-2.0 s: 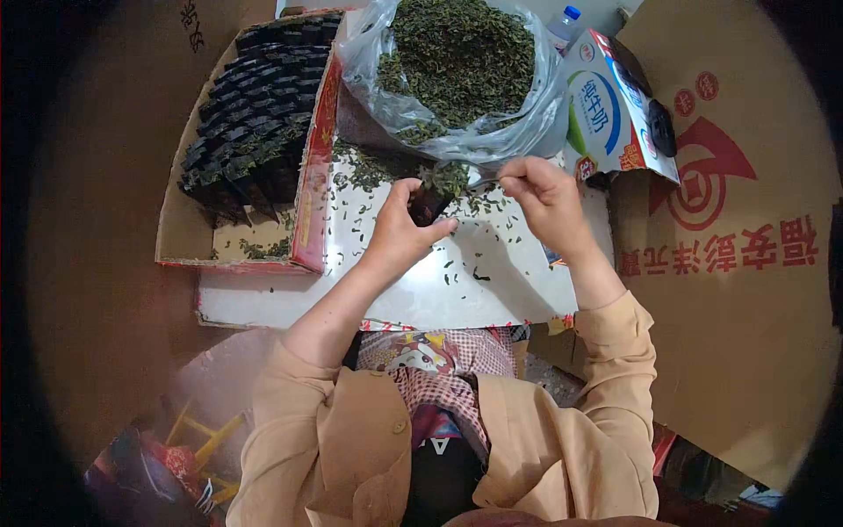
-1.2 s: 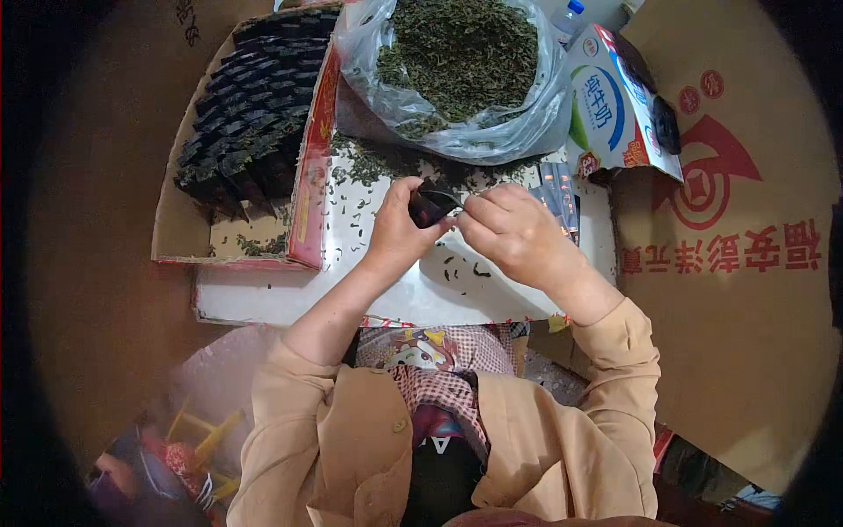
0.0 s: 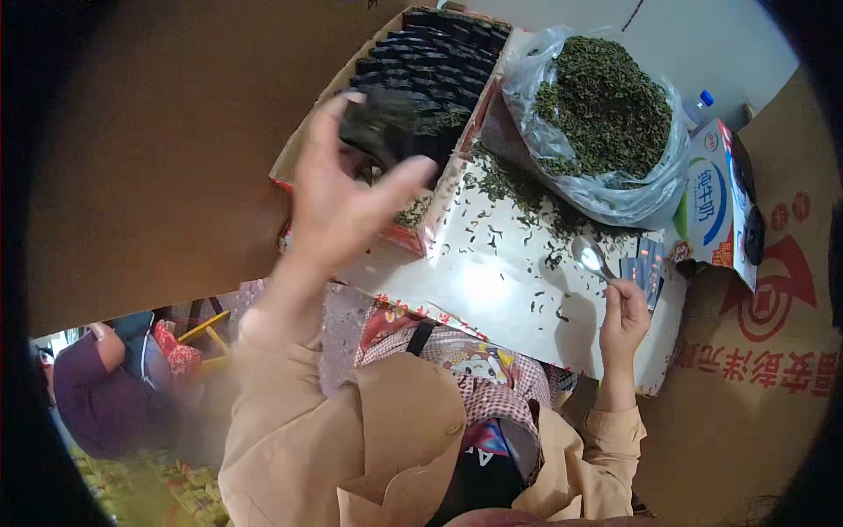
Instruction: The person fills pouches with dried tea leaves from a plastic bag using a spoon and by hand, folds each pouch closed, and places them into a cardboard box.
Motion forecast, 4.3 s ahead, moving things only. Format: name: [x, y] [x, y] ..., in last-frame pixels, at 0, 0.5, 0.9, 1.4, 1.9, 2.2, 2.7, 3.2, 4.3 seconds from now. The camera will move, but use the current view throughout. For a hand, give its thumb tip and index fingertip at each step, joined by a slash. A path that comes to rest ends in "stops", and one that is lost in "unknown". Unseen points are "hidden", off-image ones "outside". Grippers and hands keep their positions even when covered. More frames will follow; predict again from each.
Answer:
metal spoon: [599, 267] [586, 275] [583, 279] [579, 278] [578, 283] [575, 284] [570, 280] [577, 285] [577, 285]
black foil pouch: [378, 129] [332, 140] [337, 139] [349, 135] stops
black foil pouch: [628, 270] [628, 270] [628, 270] [628, 270] [628, 270] [628, 270] [628, 270] [628, 270] [639, 295]
left hand: [427, 169]/[372, 102] [348, 153]/[317, 123] [348, 146]/[321, 122] [350, 147]/[334, 107] [351, 150]/[333, 107] [358, 142]/[339, 96] [567, 204]/[567, 197] [555, 196]/[550, 200] [571, 239]/[570, 231]
right hand: [612, 288]/[611, 287] [599, 294]/[599, 293] [598, 298]/[597, 297] [593, 296]/[593, 296] [592, 300]/[591, 298] [589, 303]/[589, 298] [581, 304]/[585, 299] [510, 320]/[509, 296] [634, 310]/[641, 321]

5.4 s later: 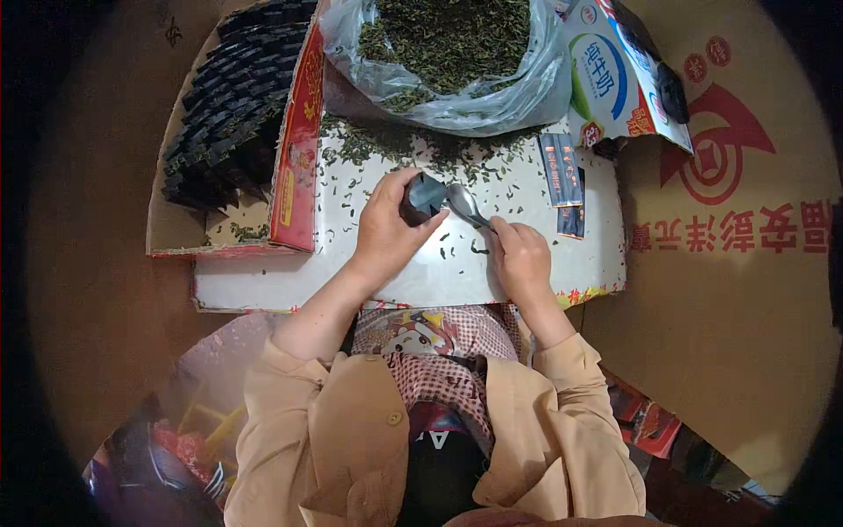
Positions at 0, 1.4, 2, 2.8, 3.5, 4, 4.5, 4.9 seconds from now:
metal spoon: [473, 215] [460, 229] [470, 204] [478, 119] [482, 61] [518, 242] [509, 240] [508, 238]
black foil pouch: [421, 199] [439, 225] [437, 205] [417, 199] [418, 213] [393, 225] [392, 213] [377, 210]
left hand: [442, 214]/[417, 172] [431, 230]/[436, 194] [440, 226]/[430, 189] [414, 215]/[404, 178] [417, 230]/[407, 193] [404, 233]/[387, 203] [403, 227]/[384, 199] [399, 224]/[375, 197]
right hand: [495, 238]/[497, 220] [496, 239]/[485, 225] [493, 209]/[488, 205] [455, 66]/[452, 68] [498, 86]/[495, 77] [538, 263]/[534, 252] [531, 263]/[529, 250] [528, 260]/[525, 248]

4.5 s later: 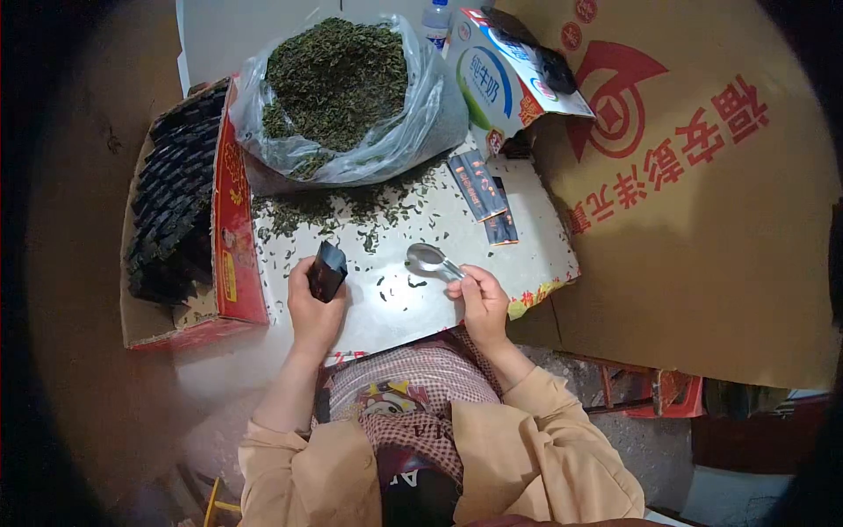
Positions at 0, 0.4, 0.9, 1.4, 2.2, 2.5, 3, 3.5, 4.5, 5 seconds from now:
metal spoon: [439, 265] [436, 263] [430, 270] [434, 267] [429, 265] [428, 267] [420, 275] stops
black foil pouch: [327, 271] [315, 272] [293, 258] [321, 264] [330, 266] stops
right hand: [466, 279]/[461, 268] [463, 277]/[457, 267] [457, 279]/[453, 271] [458, 277]/[452, 267] [452, 276]/[447, 267] [452, 277]/[447, 269] [446, 285]/[444, 279] [480, 315]/[472, 298] [651, 466]/[615, 520] [606, 480]/[557, 519]

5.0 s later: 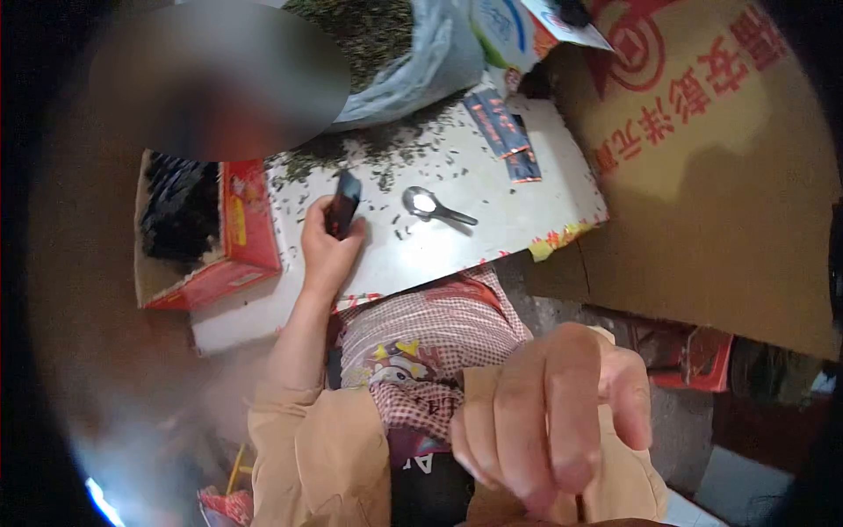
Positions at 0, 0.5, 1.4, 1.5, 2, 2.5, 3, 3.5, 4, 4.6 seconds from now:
metal spoon: [437, 208] [435, 209] [401, 184] [401, 182] [394, 190] [410, 202] [392, 194] [398, 189] [396, 185] [388, 166]
black foil pouch: [344, 204] [342, 209] [360, 210] [360, 211] [363, 209] [384, 209] [379, 204] [375, 197] [357, 193] [338, 192]
left hand: [361, 222]/[337, 200] [363, 223]/[332, 203] [368, 228]/[343, 199] [370, 229]/[345, 199] [373, 229]/[345, 195] [373, 230]/[363, 191] [390, 222]/[374, 181] [384, 212]/[365, 180] [375, 211]/[351, 176] [359, 205]/[332, 177]
right hand: [638, 440]/[568, 491] [458, 236]/[455, 200] [434, 197]/[420, 186] [434, 194]/[418, 182] [423, 215]/[402, 195] [414, 196]/[412, 190] [404, 220]/[393, 207] [392, 182]/[395, 182] [396, 157]/[397, 165] [400, 126]/[403, 132]

